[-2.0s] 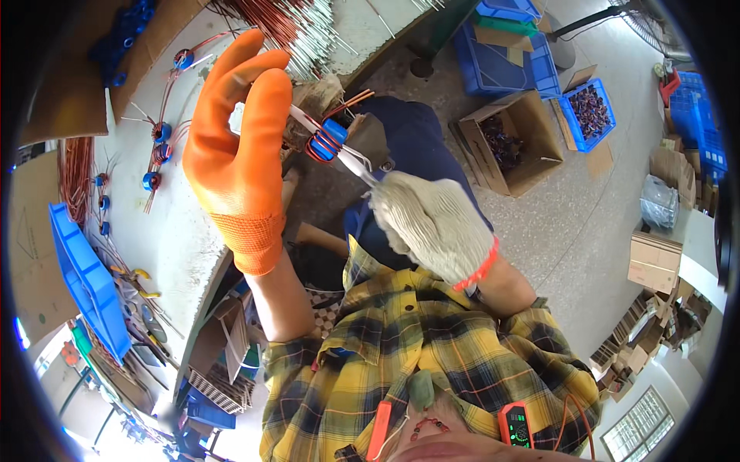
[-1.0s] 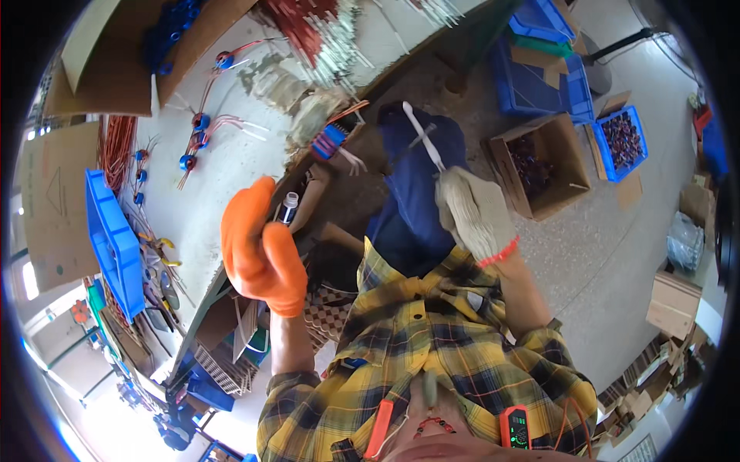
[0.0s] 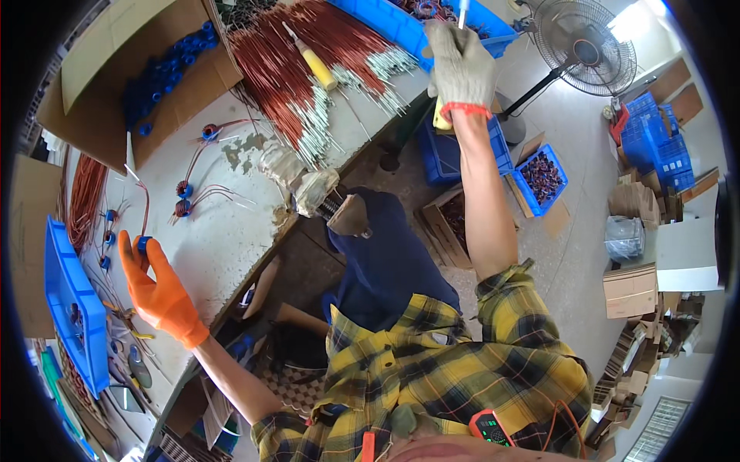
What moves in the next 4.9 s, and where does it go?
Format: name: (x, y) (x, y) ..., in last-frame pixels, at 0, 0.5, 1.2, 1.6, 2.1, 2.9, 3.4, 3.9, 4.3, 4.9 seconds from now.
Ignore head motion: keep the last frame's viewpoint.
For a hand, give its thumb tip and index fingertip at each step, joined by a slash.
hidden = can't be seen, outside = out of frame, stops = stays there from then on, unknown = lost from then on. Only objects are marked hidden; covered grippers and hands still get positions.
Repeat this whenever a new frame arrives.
white hook tool with yellow handle: (459, 35) (358, 156) (346, 176) (408, 195) (395, 205) (382, 216) (380, 215) (375, 215) (403, 251) (368, 262)
blue ring coil with copper wire: (143, 245) (298, 252) (358, 306) (314, 247) (325, 220) (311, 208) (317, 211) (326, 206) stops
left hand: (149, 245)/(124, 234) (294, 266)/(251, 219) (363, 272)/(361, 249) (275, 237)/(287, 199) (334, 286)/(307, 250) (301, 240)/(287, 225) (314, 247)/(301, 225) (289, 241)/(279, 222) (285, 235)/(262, 214) (283, 189)/(253, 151)
right hand: (433, 28)/(433, 41) (320, 189)/(320, 190) (334, 211)/(312, 216) (346, 237)/(347, 229) (343, 212)/(354, 194) (357, 232)/(347, 230) (360, 230)/(353, 213) (379, 229)/(360, 238) (402, 263)/(406, 259) (374, 286)/(382, 285)

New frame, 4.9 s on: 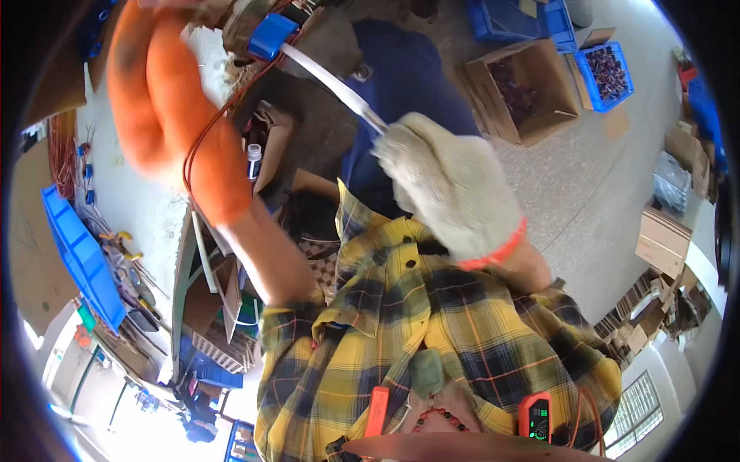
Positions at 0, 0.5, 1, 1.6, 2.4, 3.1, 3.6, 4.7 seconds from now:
white hook tool with yellow handle: (377, 124) (475, 114) (440, 109) (382, 137) (378, 125) (377, 139) (375, 154) (368, 92)
left hand: (189, 32)/(144, 4) (198, 58)/(179, 19) (208, 56)/(189, 27) (186, 65)/(142, 7) outside (189, 78)/(171, 49) (267, 112)/(241, 73) (209, 1)/outside
right hand: (384, 163)/(400, 159) (481, 153)/(477, 146) (441, 130)/(454, 125) (408, 180)/(411, 192) (392, 161)/(390, 158) (523, 223)/(519, 230) (325, 98)/(302, 77) (377, 123)/(374, 115)

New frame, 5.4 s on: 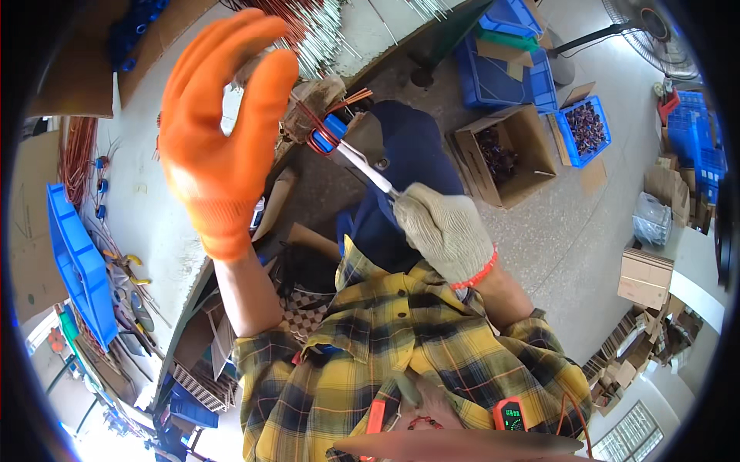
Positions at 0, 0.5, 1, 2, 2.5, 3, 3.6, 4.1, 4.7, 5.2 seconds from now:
white hook tool with yellow handle: (392, 193) (381, 206) (390, 210) (454, 268) (450, 172) (417, 139) outside (454, 156) (380, 164) (414, 120)
blue ring coil with copper wire: (327, 134) (327, 134) (327, 134) (327, 134) (327, 134) (340, 126) hidden hidden hidden hidden
blue ring coil with copper wire: (165, 119) (165, 119) (165, 119) (165, 119) (165, 119) (165, 119) (166, 119) (136, 174) (295, 164) (303, 133)
blue ring coil with copper wire: (164, 140) (164, 140) (164, 140) (164, 140) (164, 140) (164, 140) (158, 154) (153, 165) stops
left hand: (276, 77)/(260, 46) (410, 180)/(390, 137) (281, 80)/(265, 48) (235, 207)/(220, 181) (331, 166)/(309, 107) (354, 149)/(320, 90) (177, 155)/(172, 125) (132, 183)/(124, 165) (260, 195)/(250, 138) (295, 177)/(280, 146)
right hand: (394, 213)/(402, 214) (395, 209)/(380, 211) (401, 233)/(403, 244) (456, 268)/(455, 296) (443, 203)/(446, 221) (375, 171)/(392, 146) outside (414, 169)/(411, 171) (348, 174)/(357, 149) (376, 134)/(376, 133)

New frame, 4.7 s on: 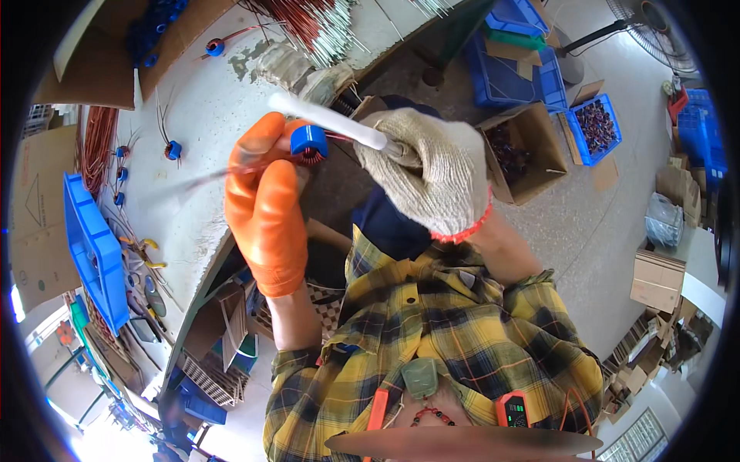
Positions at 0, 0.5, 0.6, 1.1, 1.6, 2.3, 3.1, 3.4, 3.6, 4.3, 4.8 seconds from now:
white hook tool with yellow handle: (387, 146) (421, 109) (407, 128) (419, 125) (410, 125) (436, 171) (473, 188) (447, 166) (457, 160) (401, 155) (457, 182)
blue ring coil with copper wire: (309, 143) (317, 116) (329, 117) (332, 114) (339, 115) stops
left hand: (276, 171)/(268, 123) (309, 158)/(296, 131) (317, 157)/(304, 133) (321, 158)/(304, 133) (321, 166)/(292, 138) (290, 118)/(268, 75) (293, 166)/(288, 148) (293, 164)/(280, 141) (282, 141)/(257, 111) (285, 54)/(297, 36) (260, 59)/(267, 30)
right hand: (358, 155)/(366, 131) (385, 121)/(385, 122) (380, 141)/(377, 141) (375, 159)/(372, 150) (387, 145)/(383, 142) (432, 179)/(445, 178) (480, 220)/(480, 217) (448, 196)/(453, 185) (461, 178)/(458, 180) (412, 189)/(425, 190) (463, 199)/(464, 200)

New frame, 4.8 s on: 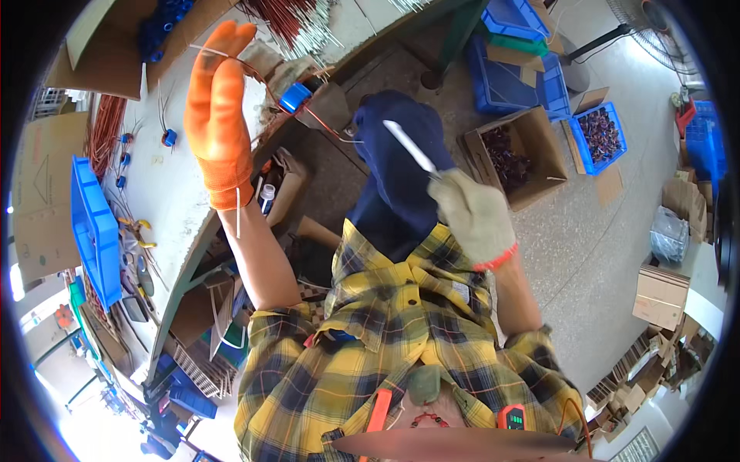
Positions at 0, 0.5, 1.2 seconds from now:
white hook tool with yellow handle: (434, 173) (351, 144) (468, 282)
left hand: (234, 53)/(246, 29) (257, 53)/(262, 34) (263, 154)/(264, 137)
right hand: (439, 190)/(442, 193) (357, 164)/(371, 176) (468, 288)/(467, 294)

